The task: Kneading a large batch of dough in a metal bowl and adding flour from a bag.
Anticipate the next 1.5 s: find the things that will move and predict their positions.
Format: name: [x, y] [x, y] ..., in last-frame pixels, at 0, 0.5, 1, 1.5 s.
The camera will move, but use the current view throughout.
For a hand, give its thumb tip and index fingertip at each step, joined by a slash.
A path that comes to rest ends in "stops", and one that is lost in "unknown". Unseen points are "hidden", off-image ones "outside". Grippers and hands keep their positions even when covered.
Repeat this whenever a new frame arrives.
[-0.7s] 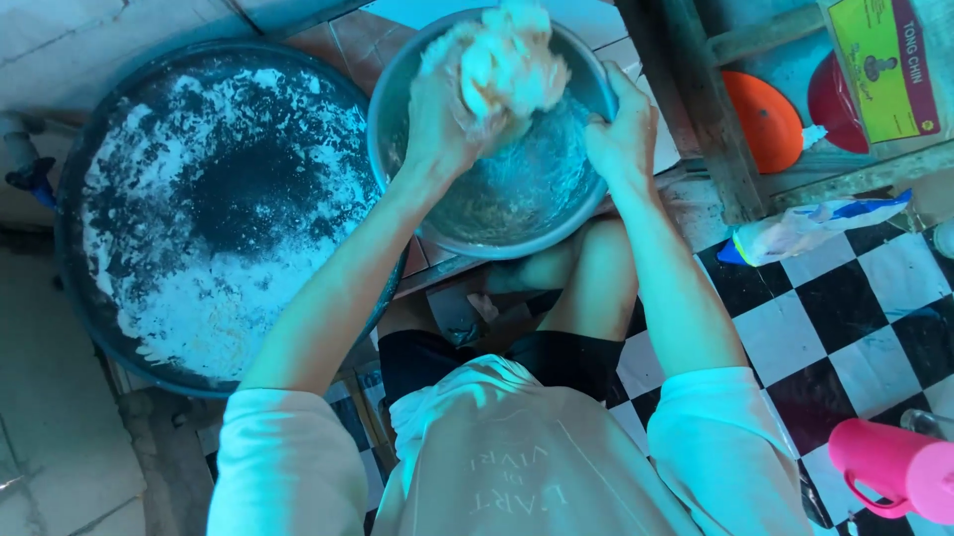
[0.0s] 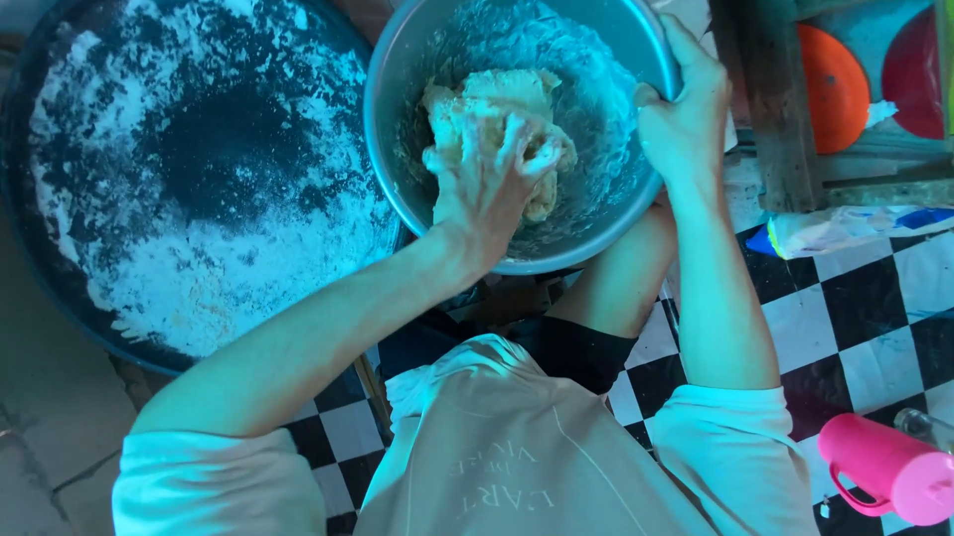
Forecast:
lump of dough: [499, 137] [520, 123] [533, 106] [515, 130]
left hand: [487, 213]/[558, 146] [525, 177]/[577, 71] [525, 124]/[557, 45] [503, 177]/[532, 129]
right hand: [641, 81]/[655, 9] [621, 67]/[628, 11] [646, 79]/[651, 30] [643, 80]/[658, 12]

